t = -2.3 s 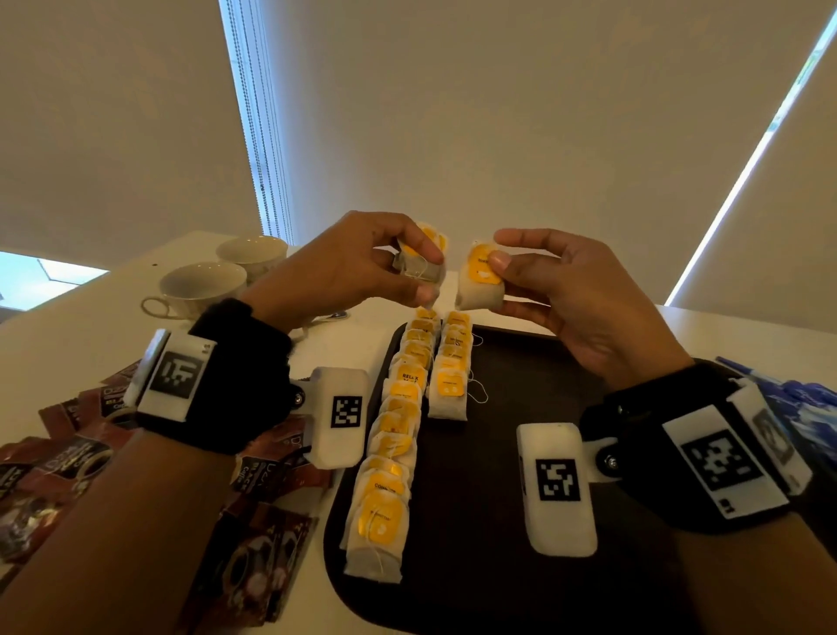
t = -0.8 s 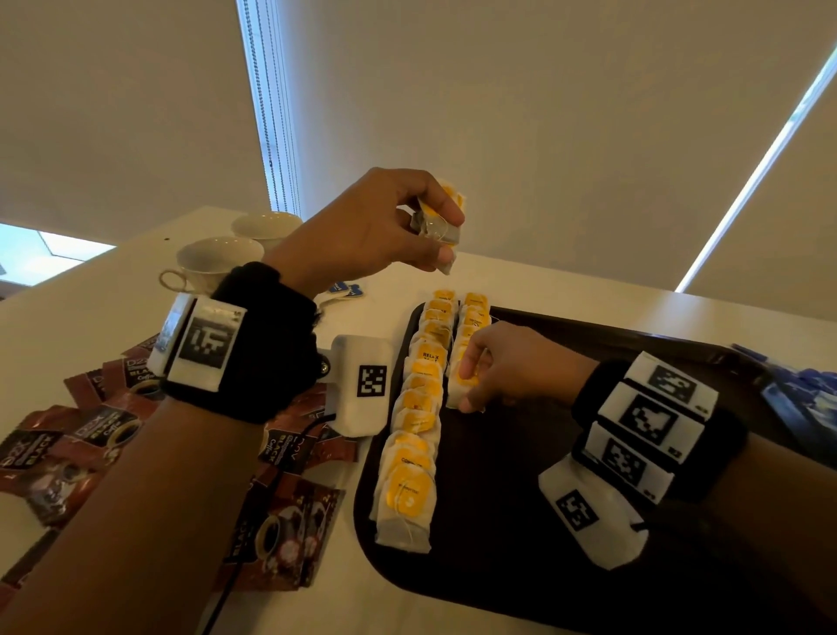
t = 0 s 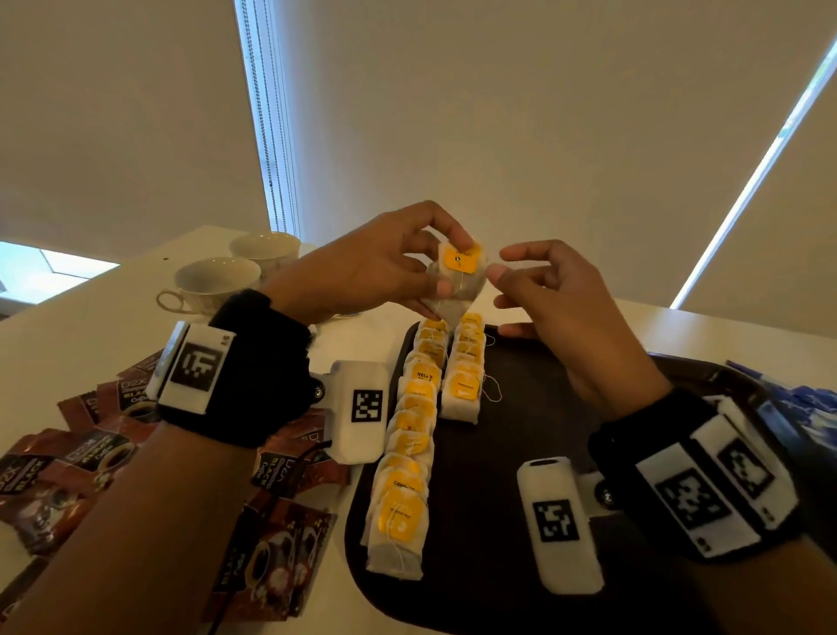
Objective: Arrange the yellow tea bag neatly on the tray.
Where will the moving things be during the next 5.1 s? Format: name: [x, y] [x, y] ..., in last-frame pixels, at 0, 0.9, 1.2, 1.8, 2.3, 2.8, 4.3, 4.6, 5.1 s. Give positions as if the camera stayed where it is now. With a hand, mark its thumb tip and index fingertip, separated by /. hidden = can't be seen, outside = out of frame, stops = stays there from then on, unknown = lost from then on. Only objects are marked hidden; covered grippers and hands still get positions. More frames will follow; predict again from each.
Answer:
yellow-tag tea bag: [459, 272] [495, 333] [469, 408] [458, 412] [453, 410] [455, 406] hidden hidden hidden
yellow-tag tea bag: hidden [437, 273] [431, 265] [428, 265] [430, 268] [447, 279] [460, 426] [456, 413] [456, 416]
yellow-tag tea bag: [446, 291] [441, 252] [441, 242] [444, 241] [444, 244] [445, 270] [446, 251] [445, 251] [450, 270]
left hand: [457, 286]/[469, 245] [446, 272]/[445, 242] [441, 264]/[439, 232] [441, 264]/[440, 229] [442, 268]/[444, 231] [454, 283]/[462, 255] [454, 239]/[450, 232] [450, 241]/[448, 233] [453, 261]/[446, 246]
right hand: [495, 257]/[500, 245] [500, 307]/[505, 306] [471, 385]/[481, 380] [472, 398]/[475, 391] [456, 427]/[461, 410] [476, 255]/[483, 263] [467, 415]/[463, 402] [459, 411]/[469, 388] [445, 394]/[448, 384]

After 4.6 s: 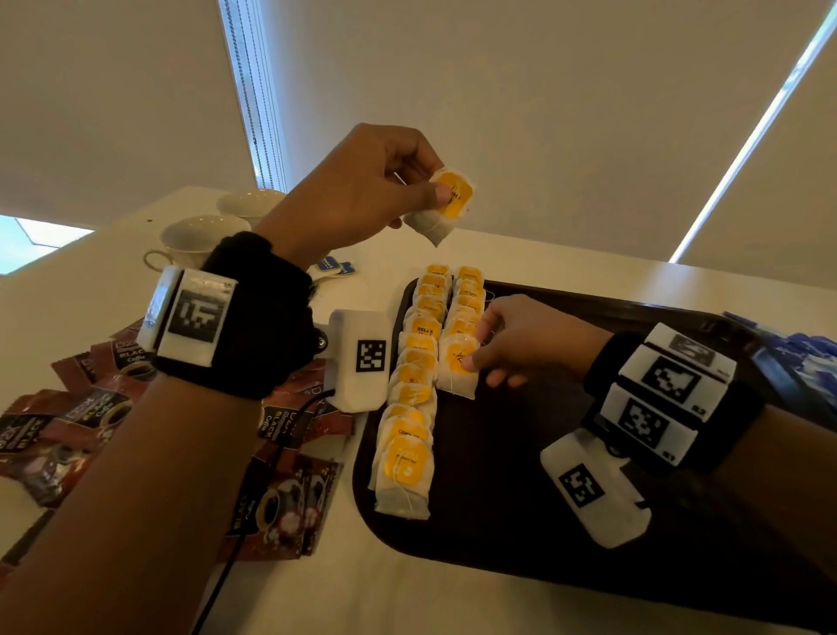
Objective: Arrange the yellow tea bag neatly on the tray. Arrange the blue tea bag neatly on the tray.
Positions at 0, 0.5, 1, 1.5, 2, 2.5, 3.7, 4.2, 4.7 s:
yellow-tag tea bag: [442, 206] [447, 222] [466, 296] [465, 377] [465, 385] [461, 391] stops
left hand: [450, 184]/[447, 177] [454, 207]/[446, 191] [466, 267]/[468, 261] [462, 239]/[463, 227] [455, 236]/[455, 222] [424, 204]/[424, 194] unknown
right hand: [460, 363]/[469, 341] [447, 346]/[449, 337] [475, 272]/[475, 274] [465, 360]/[465, 358] [456, 366]/[480, 358] [450, 392]/[455, 385] unknown

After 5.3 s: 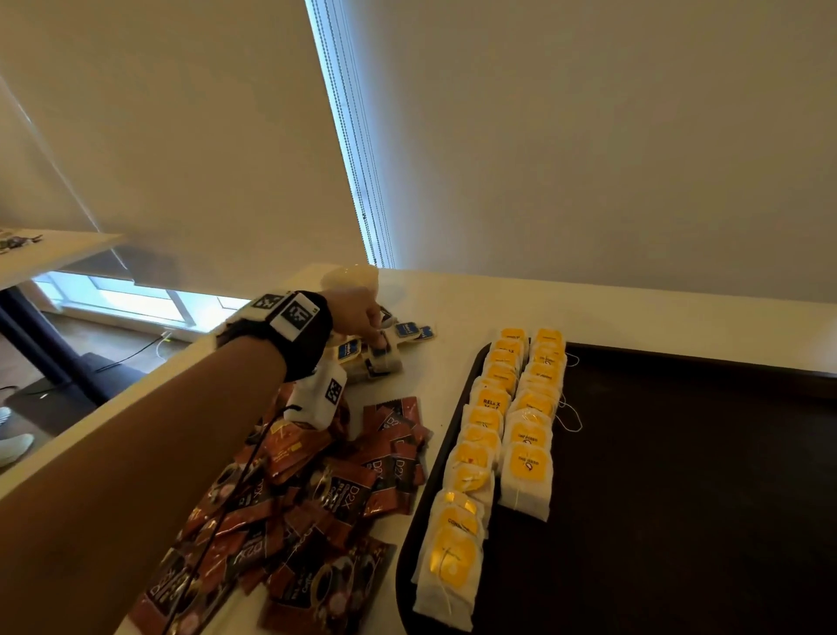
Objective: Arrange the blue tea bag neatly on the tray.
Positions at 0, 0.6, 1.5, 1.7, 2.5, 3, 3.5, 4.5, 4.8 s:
blue-tag tea bag: hidden hidden hidden hidden [512, 404] [522, 403] [520, 401] [503, 529] [511, 503]
blue-tag tea bag: hidden hidden hidden hidden [477, 398] [493, 386] [480, 388] [474, 367] [483, 381]

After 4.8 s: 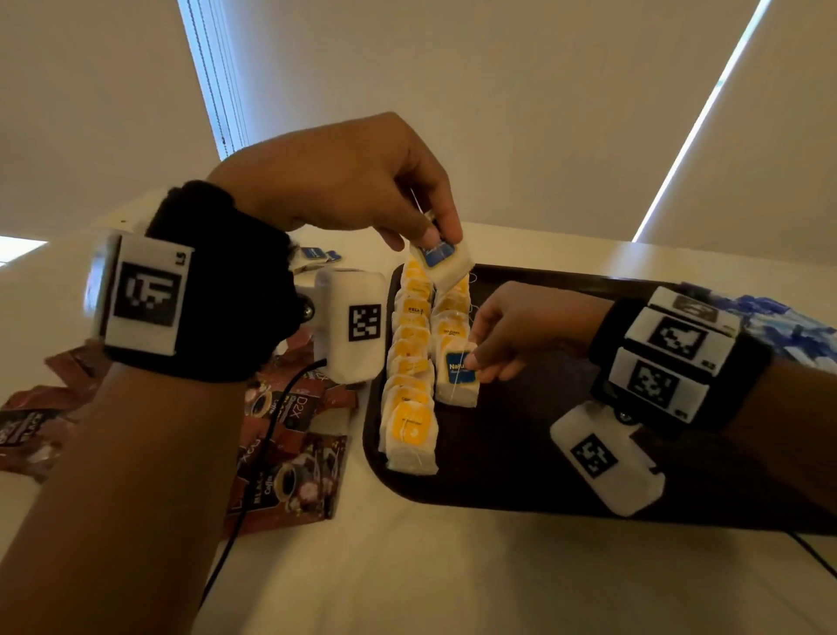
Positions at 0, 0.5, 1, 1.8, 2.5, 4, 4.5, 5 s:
blue-tag tea bag: [445, 259] [447, 287] [466, 314] [463, 384] [456, 378] [470, 371] stops
left hand: [444, 241]/[465, 235] [444, 267]/[458, 254] [479, 266]/[486, 224] [470, 250]/[472, 213] [454, 246]/[457, 210] unknown
right hand: [464, 359]/[464, 351] [483, 314]/[468, 290] [469, 300]/[473, 296] [446, 376]/[466, 349] [443, 405]/[447, 370] unknown

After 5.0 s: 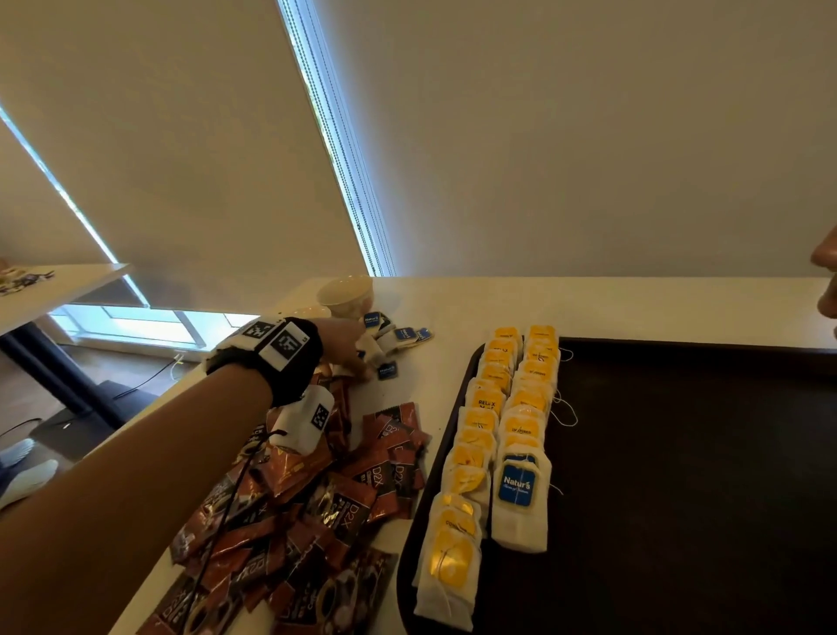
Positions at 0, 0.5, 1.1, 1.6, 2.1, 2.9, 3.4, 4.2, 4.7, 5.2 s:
blue-tag tea bag: hidden hidden hidden hidden hidden hidden hidden [488, 574] [483, 566] [517, 553]
blue-tag tea bag with loose string: hidden [385, 289] [502, 276] [496, 327] [543, 341] [632, 407] [536, 340] [492, 243] [448, 220] [451, 228]
blue-tag tea bag: hidden [359, 304] [450, 303] [459, 343] [508, 357] [553, 372] [470, 318] [436, 273] [385, 234] [388, 240]

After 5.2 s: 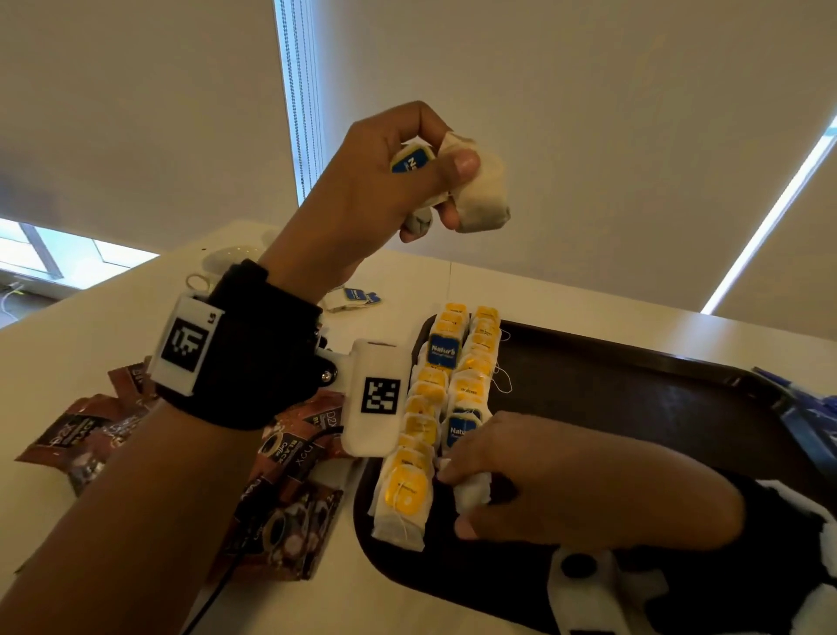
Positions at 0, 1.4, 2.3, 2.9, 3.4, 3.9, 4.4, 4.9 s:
blue-tag tea bag: [469, 484] [482, 446] stops
blue-tag tea bag with loose string: [477, 185] [584, 245] [517, 187] [529, 230] [543, 195] [513, 213] [567, 291] [593, 299]
blue-tag tea bag: [415, 181] [506, 249] [449, 221] [460, 248] [464, 214] [455, 233] [520, 279] [528, 290]
left hand: [475, 152]/[457, 165] [562, 226]/[564, 226] [484, 161]/[493, 172] [504, 209]/[494, 225] [494, 175]/[513, 186] [503, 178]/[496, 191] [592, 276]/[587, 261] [618, 277]/[603, 273]
right hand: [445, 512]/[422, 479] [544, 339]/[512, 304] [559, 357]/[556, 356] [680, 399]/[630, 346] [546, 409]/[526, 391] [576, 410]/[559, 400] [636, 310]/[612, 268] [661, 258]/[637, 229]

